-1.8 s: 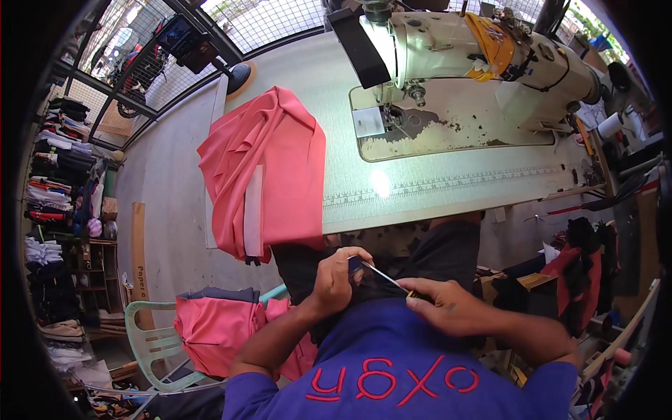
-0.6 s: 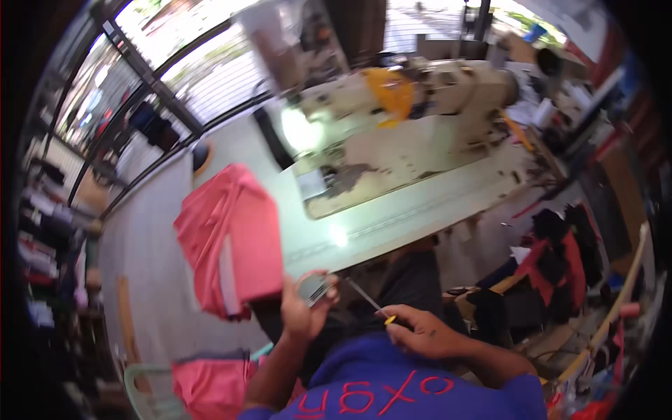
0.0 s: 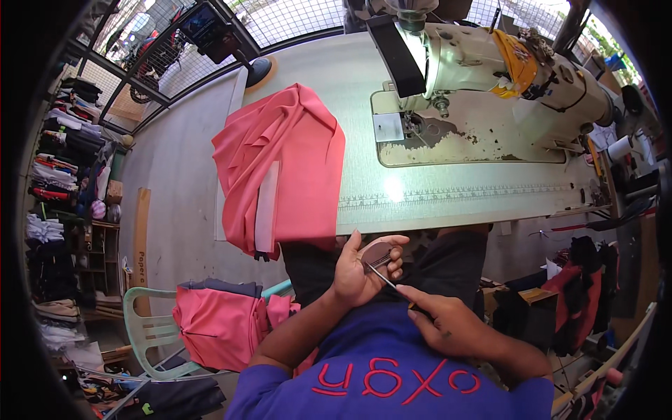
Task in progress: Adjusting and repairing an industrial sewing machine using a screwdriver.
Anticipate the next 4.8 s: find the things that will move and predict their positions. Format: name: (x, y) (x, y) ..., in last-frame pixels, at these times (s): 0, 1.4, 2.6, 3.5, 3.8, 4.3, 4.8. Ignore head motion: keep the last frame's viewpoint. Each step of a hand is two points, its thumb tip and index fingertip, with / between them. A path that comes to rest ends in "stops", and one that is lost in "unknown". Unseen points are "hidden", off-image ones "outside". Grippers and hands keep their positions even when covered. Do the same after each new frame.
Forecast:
yellow and black screwdriver: (405, 295) (400, 301) (408, 291) (408, 285) (397, 308) (410, 275) (417, 327)
rounded metal needle plate: (377, 256) (373, 259) (368, 257) (366, 259) (359, 260) (368, 250) (369, 292)
left hand: (358, 229)/(403, 239) (369, 244)/(388, 241) (374, 237)/(383, 245) (366, 237)/(375, 245) (357, 242)/(369, 252) (368, 227)/(378, 232) (386, 262)/(380, 275)
right hand: (414, 316)/(403, 287) (408, 314)/(393, 292) (417, 307)/(400, 287) (418, 301)/(397, 281) (403, 316)/(380, 297) (420, 296)/(396, 279) (419, 330)/(396, 321)

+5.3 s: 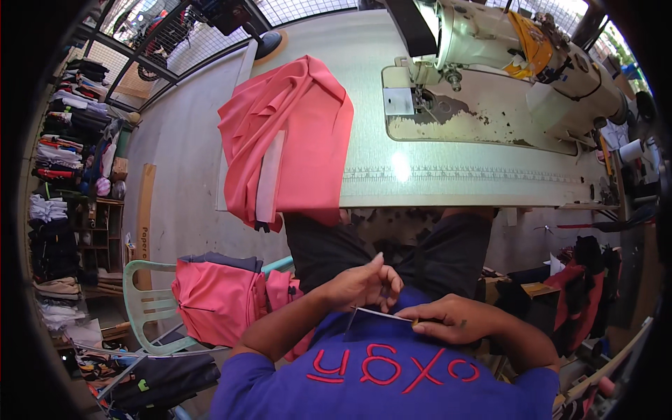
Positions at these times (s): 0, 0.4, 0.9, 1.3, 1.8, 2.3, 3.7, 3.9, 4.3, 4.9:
yellow and black screwdriver: (411, 321) (412, 295) (408, 309) (413, 283) (395, 301) (420, 280) (436, 279) (434, 279) (431, 272) (416, 280)
rounded metal needle plate: (352, 320) (366, 271) (358, 274) (361, 268) (361, 266) (361, 263) (376, 256) (377, 256) (381, 251) (379, 241)
left hand: (376, 248)/(398, 285) (365, 268)/(384, 257) (361, 266)/(380, 262) (356, 250)/(379, 262) (376, 288)/(393, 274) (365, 263)/(374, 261) (375, 251)/(383, 244) (377, 252)/(385, 244) (382, 255)/(384, 241) (378, 239)/(383, 226)
right hand: (419, 329)/(400, 314) (417, 307)/(405, 284) (418, 306)/(395, 311) (420, 299)/(407, 282) (411, 293)/(386, 299) (410, 303)/(399, 285) (443, 294)/(436, 272) (441, 294)/(433, 272) (443, 291)/(431, 269) (431, 278)/(406, 276)

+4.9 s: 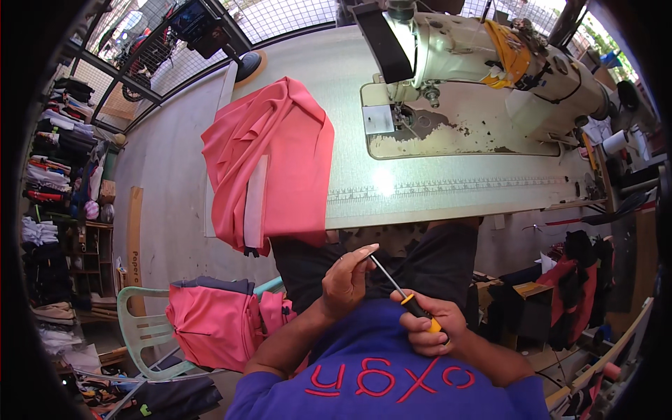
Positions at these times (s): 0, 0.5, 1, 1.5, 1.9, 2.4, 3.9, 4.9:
yellow and black screwdriver: (405, 297) (418, 272) (408, 278) (415, 263) (408, 293) (434, 246) (414, 268) (431, 262)
rounded metal needle plate: (365, 262) (371, 261) (366, 240) (363, 228) hidden hidden (365, 230) (367, 235)
left hand: (364, 260)/(368, 248) (371, 260)/(371, 251) (363, 242)/(366, 228) (366, 233)/(364, 223) (345, 246)/(369, 247) (385, 207)/(390, 195) (358, 244)/(359, 230) (360, 209)/(381, 225)
right hand: (420, 294)/(395, 294) (424, 285)/(416, 264) (410, 292)/(409, 267) (417, 285)/(415, 256) (405, 312)/(375, 296) (434, 264)/(428, 237) (414, 275)/(405, 246) (444, 283)/(434, 251)

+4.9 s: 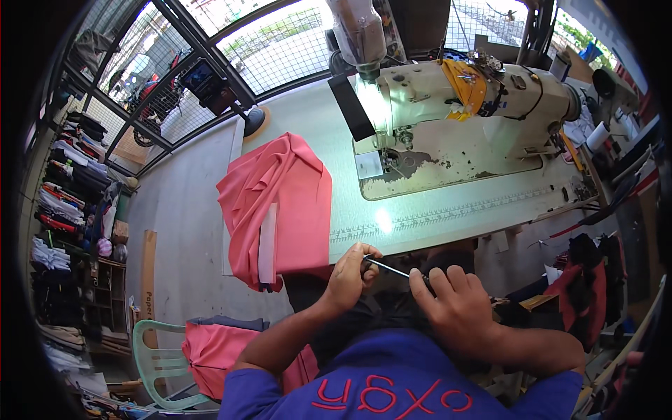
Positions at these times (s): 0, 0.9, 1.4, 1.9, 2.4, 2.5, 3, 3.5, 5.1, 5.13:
yellow and black screwdriver: (420, 280) (422, 299) (414, 318) (409, 316) (414, 309) (421, 307) (410, 312) (431, 296) (410, 313) (410, 313)
rounded metal needle plate: (365, 265) (360, 276) (373, 292) (377, 297) (376, 306) (377, 314) (375, 299) (373, 296) stops
left hand: (357, 243)/(378, 255) (340, 247)/(374, 261) (356, 266)/(385, 276) (363, 272)/(388, 283) (371, 281)/(387, 298) (377, 287)/(388, 308) (370, 279)/(388, 293) (360, 271)/(375, 285) (368, 284)/(377, 276) (369, 284)/(378, 276)
right hand: (435, 298)/(421, 270) (425, 312)/(424, 299) (417, 328)/(409, 308) (414, 324)/(405, 303) (426, 322)/(408, 301) (439, 321)/(414, 310) (416, 333)/(404, 309) (422, 312)/(422, 292) (410, 317)/(402, 296) (409, 319)/(401, 296)

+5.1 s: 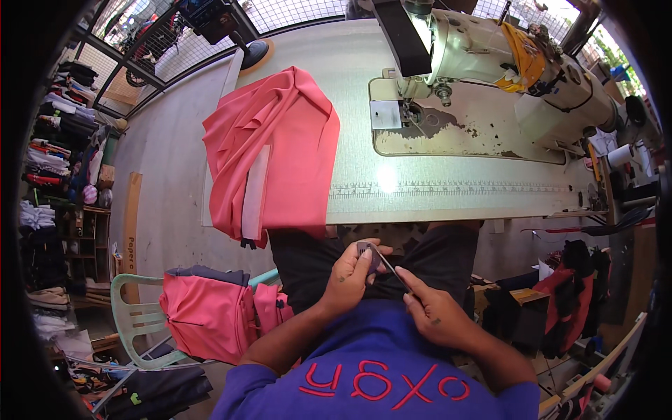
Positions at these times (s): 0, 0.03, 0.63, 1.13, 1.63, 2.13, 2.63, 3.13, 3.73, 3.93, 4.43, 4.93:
yellow and black screwdriver: (411, 291) (410, 291) (405, 298) (425, 288) (404, 299) (406, 298) (413, 279) (402, 300) (427, 262) (416, 274) (398, 307) (417, 262)
rounded metal needle plate: (369, 257) (370, 258) (373, 258) (378, 290) (369, 263) (370, 271) (374, 261) (376, 255) (379, 247) (379, 249) (365, 251) (364, 223)
left hand: (367, 250)/(378, 241) (368, 251)/(379, 242) (375, 258)/(383, 248) (374, 293)/(378, 296) (367, 265)/(372, 255) (369, 274)/(374, 256) (371, 269)/(377, 250) (367, 262)/(375, 243) (377, 261)/(383, 246) (373, 259)/(384, 238) (377, 255)/(376, 239) (359, 230)/(364, 212)
right hand: (410, 296)/(404, 269) (409, 297)/(402, 269) (403, 304)/(397, 274) (440, 301)/(410, 288) (401, 303)/(388, 287) (404, 293)/(389, 278) (417, 292)/(400, 270) (412, 295)/(391, 279) (433, 277)/(417, 255) (421, 292)/(409, 263) (411, 301)/(384, 283) (413, 280)/(410, 244)

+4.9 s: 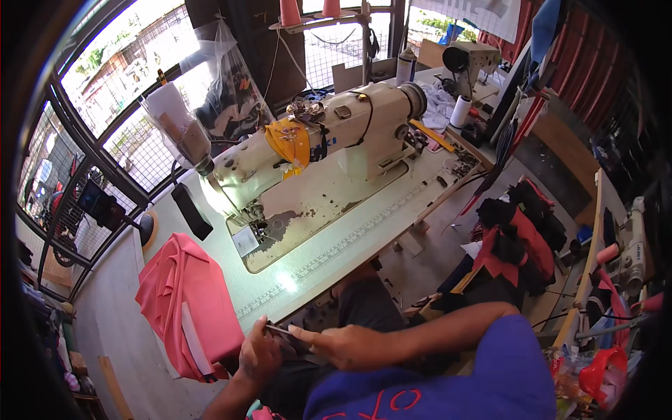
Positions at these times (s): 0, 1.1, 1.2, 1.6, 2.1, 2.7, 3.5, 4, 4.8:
yellow and black screwdriver: (306, 337) (321, 348) (328, 358) (337, 333) (316, 333) (321, 329) (336, 342) (342, 348) (350, 366)
rounded metal needle plate: (269, 330) (282, 329) (281, 333) (286, 346) (299, 346) (306, 347) (295, 347) (302, 349) (309, 353)
left hand: (271, 336)/(262, 323) (292, 341)/(275, 322) (283, 338)/(265, 321) (281, 344)/(284, 328) (287, 335)/(302, 335) (310, 349)/(292, 332) (294, 345)/(296, 335) (301, 353)/(299, 340) (314, 350)/(316, 345)
right hand: (314, 349)/(289, 329) (326, 342)/(309, 354) (336, 354)/(322, 368) (326, 344)/(331, 344) (303, 343)/(307, 344) (306, 336)/(312, 340) (336, 345)/(318, 331) (336, 346)/(325, 340) (329, 357)/(328, 366)

